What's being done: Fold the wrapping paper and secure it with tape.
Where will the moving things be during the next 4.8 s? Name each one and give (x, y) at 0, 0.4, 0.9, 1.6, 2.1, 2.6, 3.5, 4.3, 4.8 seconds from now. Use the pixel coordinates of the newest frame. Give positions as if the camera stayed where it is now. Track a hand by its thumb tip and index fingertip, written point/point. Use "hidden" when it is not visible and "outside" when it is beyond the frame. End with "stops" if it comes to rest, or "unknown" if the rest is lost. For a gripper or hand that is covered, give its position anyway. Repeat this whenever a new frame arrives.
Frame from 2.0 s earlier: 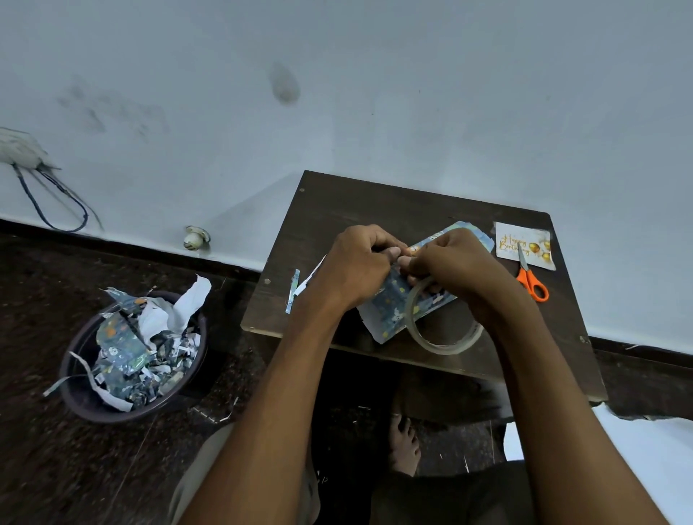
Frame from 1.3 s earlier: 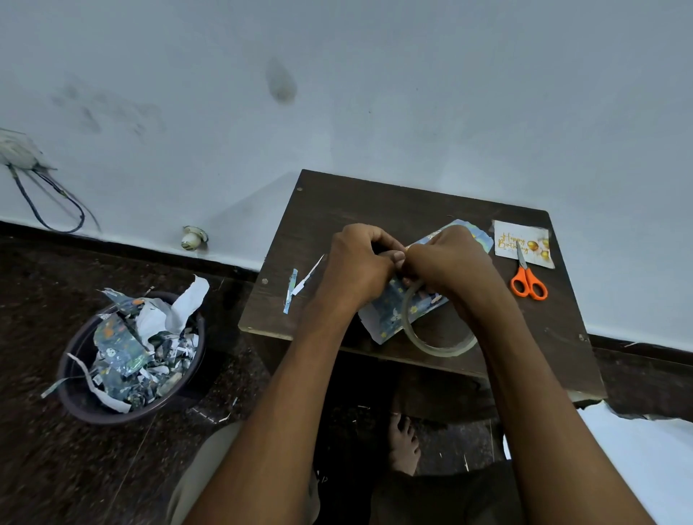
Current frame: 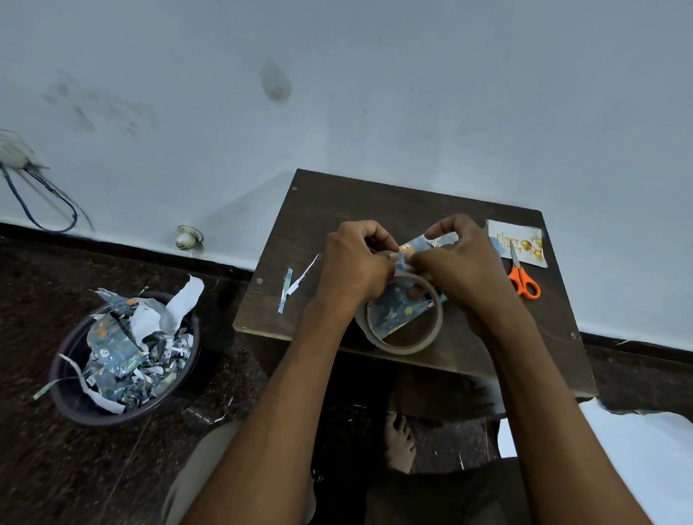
roll of clear tape: (401, 314) (403, 312) (407, 320) (407, 320) (407, 320) (406, 321) (409, 318) (449, 304) (449, 307)
gift in blue patterned wrapping paper: (409, 281) (408, 280) (414, 276) (412, 275) (409, 275) (415, 269) stops
left hand: (392, 257)/(395, 253) (392, 254)/(393, 251) (394, 253)/(396, 250) (391, 250)/(392, 250) (388, 255)/(396, 250) (397, 272)/(397, 254) (398, 277)/(397, 256) (401, 274)/(398, 255) (404, 279)/(403, 259)
right hand: (409, 257)/(424, 237) (424, 262)/(425, 243) (446, 273)/(433, 248) (429, 266)/(421, 250) (421, 277)/(420, 253) (410, 266)/(447, 264) (376, 375)/(394, 348) (455, 305)/(453, 310) (460, 287)/(459, 298)

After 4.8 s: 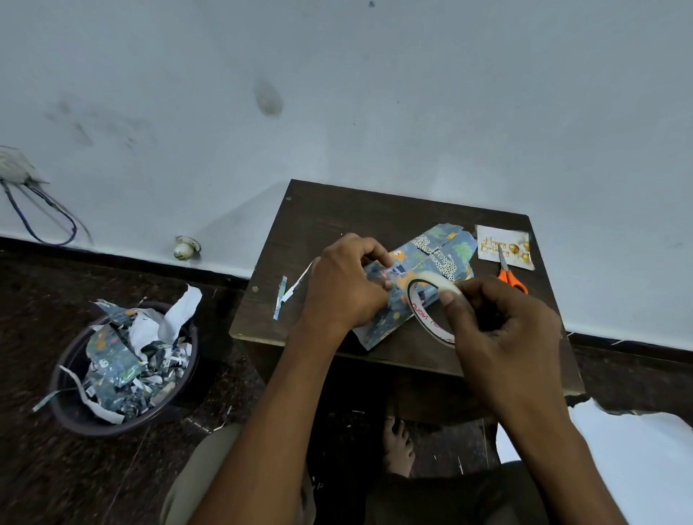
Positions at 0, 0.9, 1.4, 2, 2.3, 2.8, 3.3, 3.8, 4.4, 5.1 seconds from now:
roll of clear tape: (436, 310) (441, 310) (446, 325) (437, 336) stops
orange-handled scissors: (507, 274) (507, 274) (507, 274) (507, 274) (507, 274) (504, 272) (500, 288) (512, 284) (451, 250) (437, 270)
left hand: (394, 283)/(392, 265) (403, 270)/(392, 262) (412, 277)/(390, 261) (413, 284)/(389, 261) (410, 286)/(391, 260) (409, 282)/(382, 254) (386, 267)/(386, 265) (375, 265)/(382, 260) (402, 287)/(389, 257) (403, 286)/(390, 248)
right hand: (444, 291)/(444, 301) (437, 279)/(436, 286) (438, 294)/(442, 310) (438, 315)/(441, 331) (465, 289)/(461, 302) (504, 278)/(509, 279) (501, 301)/(527, 290) (513, 304)/(514, 300) (468, 271)/(453, 247) (448, 279)/(421, 265)

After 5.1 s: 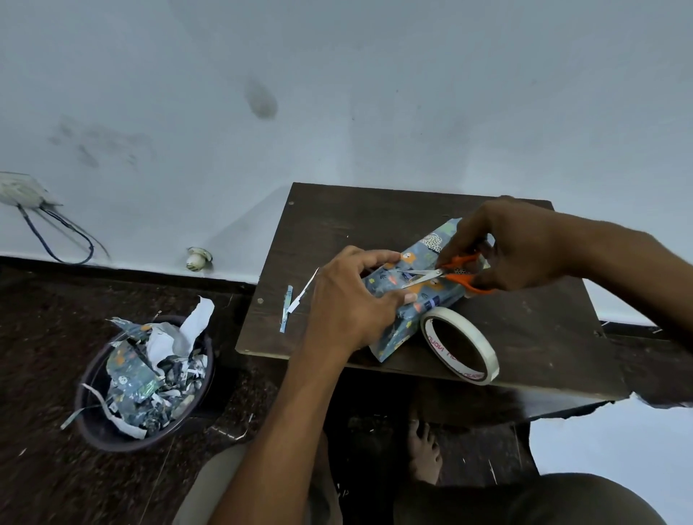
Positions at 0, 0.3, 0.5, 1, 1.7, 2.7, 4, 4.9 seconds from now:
orange-handled scissors: (448, 274) (451, 273) (446, 274) (441, 271) (437, 276) (431, 280) (431, 237) (435, 236)
left hand: (413, 291)/(398, 251) (414, 292)/(398, 252) (413, 292)/(398, 252) (415, 295)/(398, 249) (415, 295)/(398, 248) (416, 296)/(397, 248) (396, 259)/(394, 260) (397, 253)/(391, 261)
right hand: (463, 281)/(432, 267) (465, 279)/(438, 267) (458, 279)/(430, 266) (460, 271)/(426, 264) (455, 281)/(438, 275) (446, 286)/(430, 282) (423, 263)/(425, 241) (422, 263)/(426, 245)

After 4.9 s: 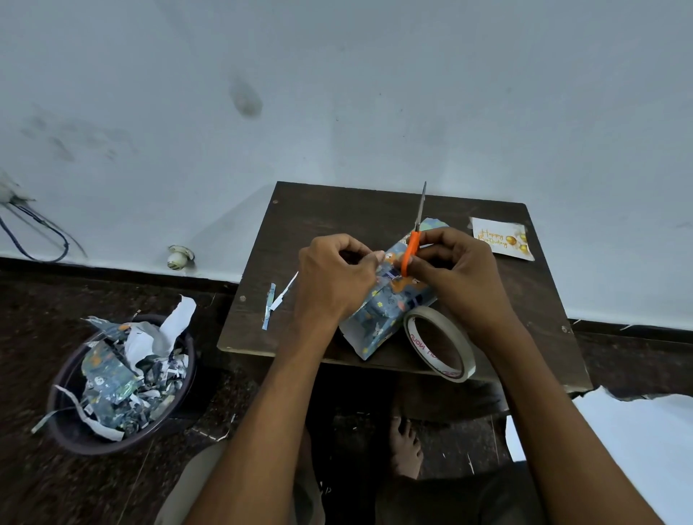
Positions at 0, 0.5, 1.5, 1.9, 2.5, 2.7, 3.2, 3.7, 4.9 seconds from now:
roll of clear tape: (439, 344) (439, 344) (439, 344) (409, 330) (386, 331) (387, 332) (389, 334) (388, 328) (337, 309)
gift in blue patterned wrapping paper: (393, 289) (396, 290) (407, 275) (399, 269) (397, 270) (398, 269) (397, 270) (396, 274) (381, 281)
orange-handled scissors: (415, 235) (435, 226) (488, 301) (498, 309) (498, 309) (498, 309) (490, 301) (492, 308) (381, 227)
left hand: (379, 251)/(374, 259) (361, 253)/(368, 257) (403, 318)/(390, 238) (390, 298)/(382, 240) (371, 288)/(384, 241) (369, 287)/(384, 242) (350, 284)/(371, 240) (423, 341)/(398, 343) (338, 292)/(344, 318)
right hand: (403, 261)/(407, 244) (424, 254)/(424, 237) (488, 319)/(508, 326) (397, 304)/(410, 311) (378, 305)/(376, 340) (383, 302)/(380, 337) (490, 308)/(484, 302) (489, 326)/(497, 312) (377, 248)/(367, 233)

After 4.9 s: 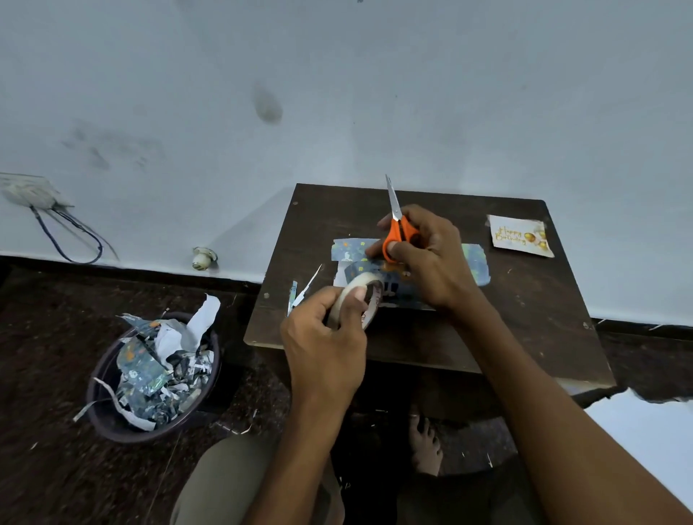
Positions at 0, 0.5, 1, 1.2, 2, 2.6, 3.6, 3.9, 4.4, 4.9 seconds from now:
roll of clear tape: (356, 304) (374, 337) (373, 359) (377, 360) (371, 381) (373, 384) (374, 385) (372, 386) (370, 386) (377, 380)
orange-handled scissors: (398, 224) (397, 226) (436, 227) (431, 265) (422, 316) (437, 313) (404, 318) (408, 317) (424, 340) (528, 311)
left hand: (357, 287)/(363, 312) (372, 318)/(385, 360) (363, 324)/(384, 372) (370, 330)/(372, 360) (366, 328)/(390, 334) (367, 335)/(388, 332) (368, 335)/(387, 333) (368, 337)/(387, 335) (369, 343)/(387, 336) (376, 341)/(397, 326)
right hand: (394, 246)/(384, 231) (396, 243)/(387, 238) (428, 249)/(417, 235) (434, 288)/(411, 263) (452, 294)/(419, 309) (443, 340)/(426, 314) (420, 329)/(410, 330) (425, 328)/(413, 328) (447, 363)/(420, 348) (521, 331)/(547, 329)

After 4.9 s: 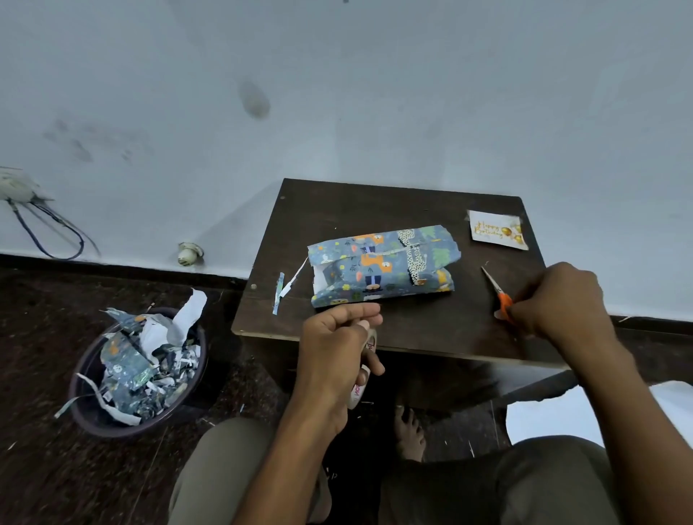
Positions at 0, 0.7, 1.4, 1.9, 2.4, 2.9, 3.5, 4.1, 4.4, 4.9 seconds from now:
roll of clear tape: (363, 365) (380, 346) (375, 338) (344, 354) (379, 353) (378, 347) (376, 340) (373, 351) (372, 351) (366, 346)
gift in blue patterned wrapping paper: (382, 265) (381, 264) (387, 264) (390, 270) (389, 267) (390, 268) stops
left hand: (362, 327)/(381, 312) (388, 293)/(399, 295) (378, 284)/(388, 289) (373, 298)/(378, 310) (402, 295)/(416, 278) (405, 292)/(414, 271) (395, 281)/(404, 259) (390, 286)/(396, 254) (389, 288)/(398, 260) (384, 288)/(392, 256)
right hand: (498, 318)/(522, 316) (385, 268)/(385, 227) (418, 262)/(412, 245) (419, 263)/(411, 255) (425, 248)/(415, 244) (441, 276)/(415, 267) (426, 280)/(394, 260) (416, 264)/(365, 251) (416, 268)/(360, 260) (399, 308)/(399, 243)

